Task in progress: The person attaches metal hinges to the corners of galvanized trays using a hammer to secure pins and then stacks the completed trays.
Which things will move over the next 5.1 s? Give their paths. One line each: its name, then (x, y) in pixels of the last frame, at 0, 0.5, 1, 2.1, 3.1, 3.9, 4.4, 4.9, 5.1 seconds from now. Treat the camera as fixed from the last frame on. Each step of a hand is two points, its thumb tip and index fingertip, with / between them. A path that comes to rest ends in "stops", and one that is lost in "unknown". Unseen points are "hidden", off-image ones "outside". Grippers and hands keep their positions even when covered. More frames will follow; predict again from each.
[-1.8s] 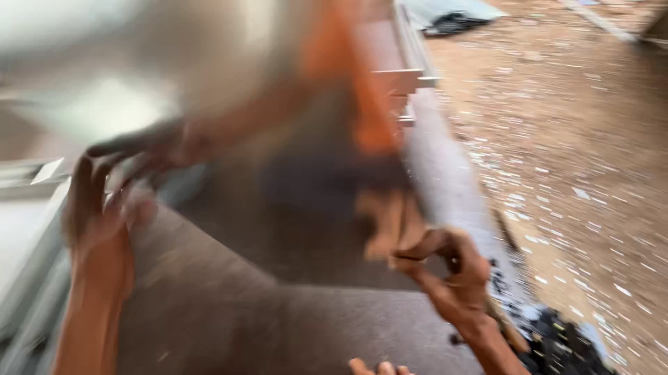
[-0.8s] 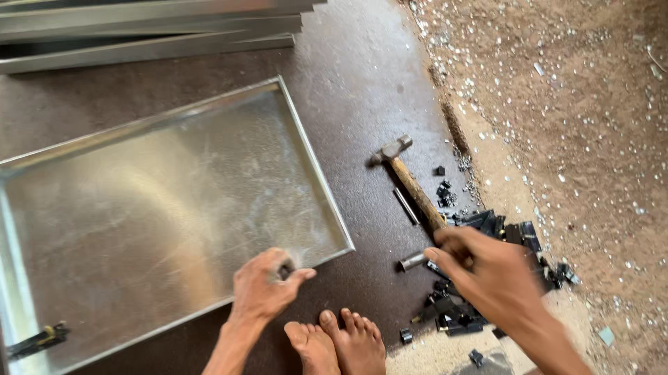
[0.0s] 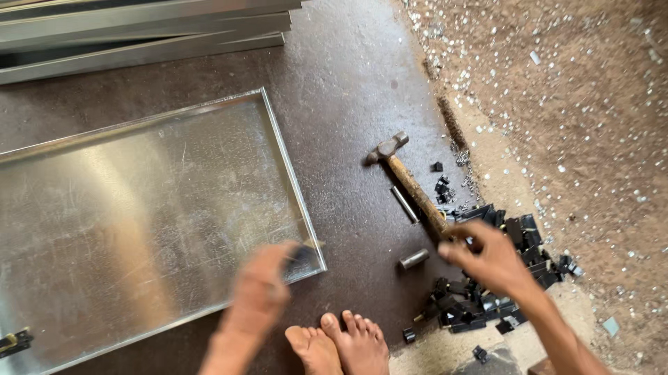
wooden-handled hammer: (414, 193) (414, 193) (414, 193) (414, 193) (365, 262) (441, 318) (436, 238) (392, 275) (384, 265)
black hinge with brass pin: (301, 253) (293, 240) (303, 237) (316, 233) stops
thin steel punch rod: (405, 204) (405, 204) (405, 204) (405, 204) (405, 204) (371, 178) (322, 216) (323, 220) (313, 217)
short dark metal tool: hidden hidden (278, 251) (299, 246) hidden hidden hidden hidden hidden
left hand: (287, 270)/(301, 244) (289, 251)/(287, 230) (299, 248)/(295, 234) (315, 237)/(309, 231) (315, 240)/(308, 235) (373, 188)/(373, 178) (323, 221)/(326, 208) (316, 231)/(321, 218) (313, 219)/(318, 207)
right hand: (450, 237)/(453, 221) (464, 200)/(465, 197) (351, 225)/(349, 214) (403, 226)/(424, 211) (388, 294)/(395, 304) (344, 338)/(345, 319) (465, 314)/(457, 323) (413, 319)/(418, 320) (421, 303)/(425, 311)

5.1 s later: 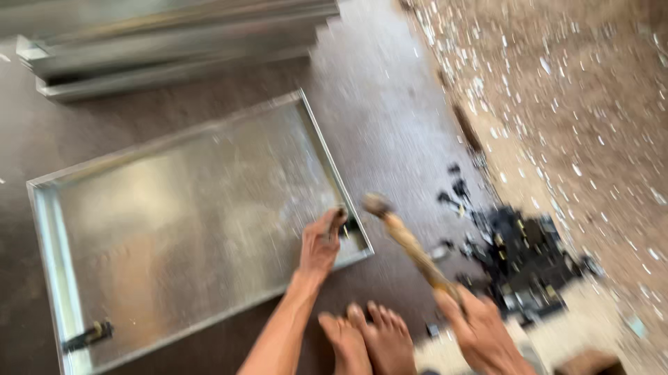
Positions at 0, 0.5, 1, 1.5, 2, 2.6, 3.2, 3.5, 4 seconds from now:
wooden-handled hammer: (414, 252) (499, 275) (430, 275) (423, 246) (392, 255) (439, 271) (439, 271) (439, 271) (434, 276)
black hinge with brass pin: (351, 224) (351, 224) (351, 224) (351, 224) (351, 224) (351, 224) (341, 201) (336, 198) (340, 211)
thin steel punch rod: (339, 217) (428, 228) (447, 221) stops
thick steel cylinder punch: (439, 251) (388, 231) (340, 212) (349, 218) (350, 216) (449, 328) stops
left hand: (338, 219)/(344, 208) (443, 259)/(444, 248) (341, 219)/(345, 205) (340, 221)/(346, 207) (339, 217)/(345, 203) (346, 234)/(339, 224) (331, 252)/(314, 250) (326, 247)/(312, 236) (330, 257)/(322, 250)
right hand: (445, 294)/(448, 303) (510, 327)/(504, 344) (460, 318)/(461, 341) (439, 293)/(437, 298) (430, 304)/(431, 302) (476, 215)/(478, 209) (389, 242)/(385, 230) (363, 252)/(367, 228) (456, 313)/(473, 302)

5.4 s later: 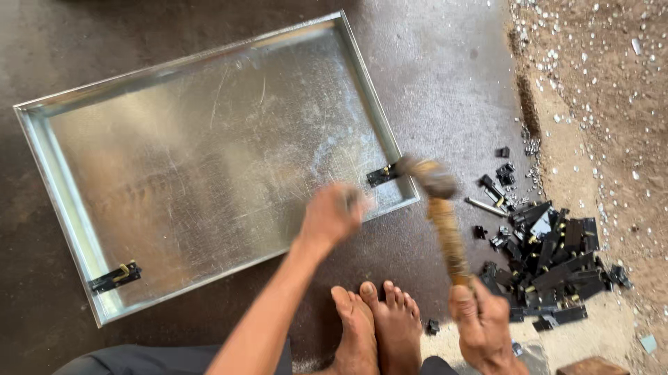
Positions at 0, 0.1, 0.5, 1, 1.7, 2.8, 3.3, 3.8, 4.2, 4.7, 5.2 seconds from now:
shiny galvanized tray: (221, 165) (221, 165) (221, 165) (221, 165) (221, 165) (221, 165) (213, 148) (49, 259) outside outside hidden
wooden-handled hammer: (447, 229) (468, 229) (471, 226) (539, 241) (419, 249) (426, 284) (418, 195) hidden hidden hidden hidden
black hinge with brass pin: (384, 174) (384, 174) (384, 174) (384, 174) (384, 174) (384, 174) (362, 182) outside outside outside hidden
short dark metal tool: (352, 198) (343, 157) (345, 155) hidden hidden hidden hidden hidden hidden hidden hidden
left hand: (358, 193)/(353, 190) (360, 164)/(352, 163) (366, 172)/(351, 166) (365, 169)/(350, 159) (360, 164)/(349, 154) (367, 179)/(337, 171) (303, 225)/(303, 233) (119, 334)/(139, 313) outside outside outside
right hand: (457, 286)/(451, 297) (459, 288)/(449, 297) (459, 287)/(452, 301) (478, 285)/(459, 295) (444, 269)/(439, 286) (423, 276)/(415, 256) (324, 224)/(319, 210) (253, 256)/(246, 240) outside outside outside

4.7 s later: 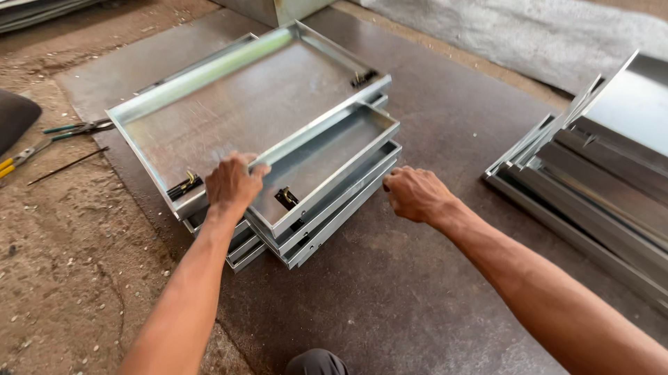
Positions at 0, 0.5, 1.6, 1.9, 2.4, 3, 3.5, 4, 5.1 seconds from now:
shiny galvanized tray: (250, 109) (238, 125) hidden hidden hidden hidden hidden hidden hidden
galvanized tray with white smudges: (637, 115) (637, 115) (516, 350) (478, 355) (494, 374) stops
left hand: (268, 170)/(257, 164) (321, 260)/(317, 259) outside outside outside outside outside outside outside
right hand: (398, 192)/(395, 195) outside outside outside outside outside outside outside outside

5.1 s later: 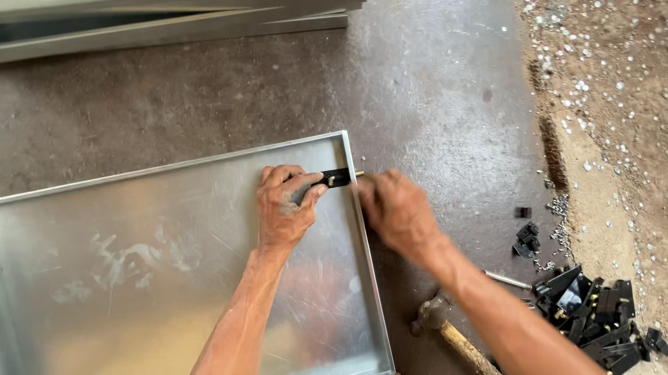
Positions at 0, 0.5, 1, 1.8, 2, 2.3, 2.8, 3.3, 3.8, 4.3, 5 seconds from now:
wooden-handled hammer: (459, 342) (459, 342) (465, 352) (390, 200) (399, 201) (469, 186) (583, 231) (485, 211) (451, 172) (415, 199) (482, 256)
black hinge with brass pin: (334, 178) (345, 176) (348, 173) (344, 180) (344, 179) (348, 179) stops
thin steel punch rod: (508, 280) (508, 280) (508, 280) (508, 280) (508, 280) (476, 253) (418, 203) (354, 148) (348, 164) (348, 176) (435, 274)
short dark metal tool: (300, 194) (316, 191) (317, 187) hidden hidden hidden hidden hidden hidden hidden hidden
left hand: (326, 190)/(320, 177) (333, 185)/(331, 170) (345, 179)/(332, 171) (335, 183)/(331, 179) (336, 181)/(330, 178) (347, 191)/(345, 175) (433, 236)/(431, 229) (358, 153)/(354, 142) (343, 164)/(349, 147) (348, 168)/(351, 157) outside/(462, 366)
right hand: (355, 185)/(361, 170) (358, 181)/(370, 183) outside/(499, 351) (414, 250)/(422, 271) (414, 253)/(419, 268) (481, 259)/(472, 277) (585, 305)/(558, 326) (514, 282)/(505, 312) (489, 256)/(488, 278) (462, 264)/(471, 293) (523, 325)/(538, 348)

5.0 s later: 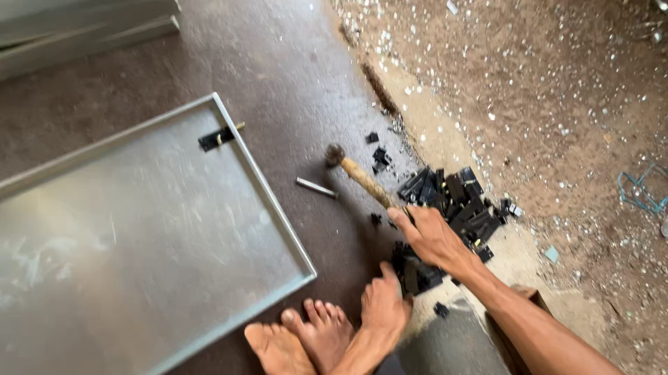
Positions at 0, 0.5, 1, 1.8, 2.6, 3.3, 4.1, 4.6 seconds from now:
galvanized tray with white smudges: (120, 255) (120, 255) (120, 255) (120, 255) (120, 255) (120, 255) (94, 283) outside
wooden-handled hammer: (367, 184) (345, 193) (339, 176) (302, 154) (376, 218) (376, 218) (324, 196) (296, 241)
black hinge with brass pin: (217, 139) (217, 139) (217, 139) (217, 139) (217, 139) (217, 139) (193, 140) (140, 109)
thick steel cylinder punch: hidden (208, 146) (228, 124) (234, 129) (373, 163) stops
short dark metal tool: hidden hidden hidden hidden (212, 150) (201, 154) (198, 341) outside
left hand: (406, 299)/(383, 275) (198, 149)/(205, 138) (223, 134)/(221, 113) (220, 132)/(222, 121) (231, 144)/(223, 134) (223, 150)/(214, 143) (225, 328)/(208, 332) (53, 279)/(15, 292)
right hand: (395, 215)/(418, 232) (366, 224)/(384, 243) (359, 209)/(367, 232) (331, 181)/(342, 196) (399, 133)/(401, 127) (402, 141)/(404, 139) (351, 212)/(350, 202) (252, 169)/(254, 158)

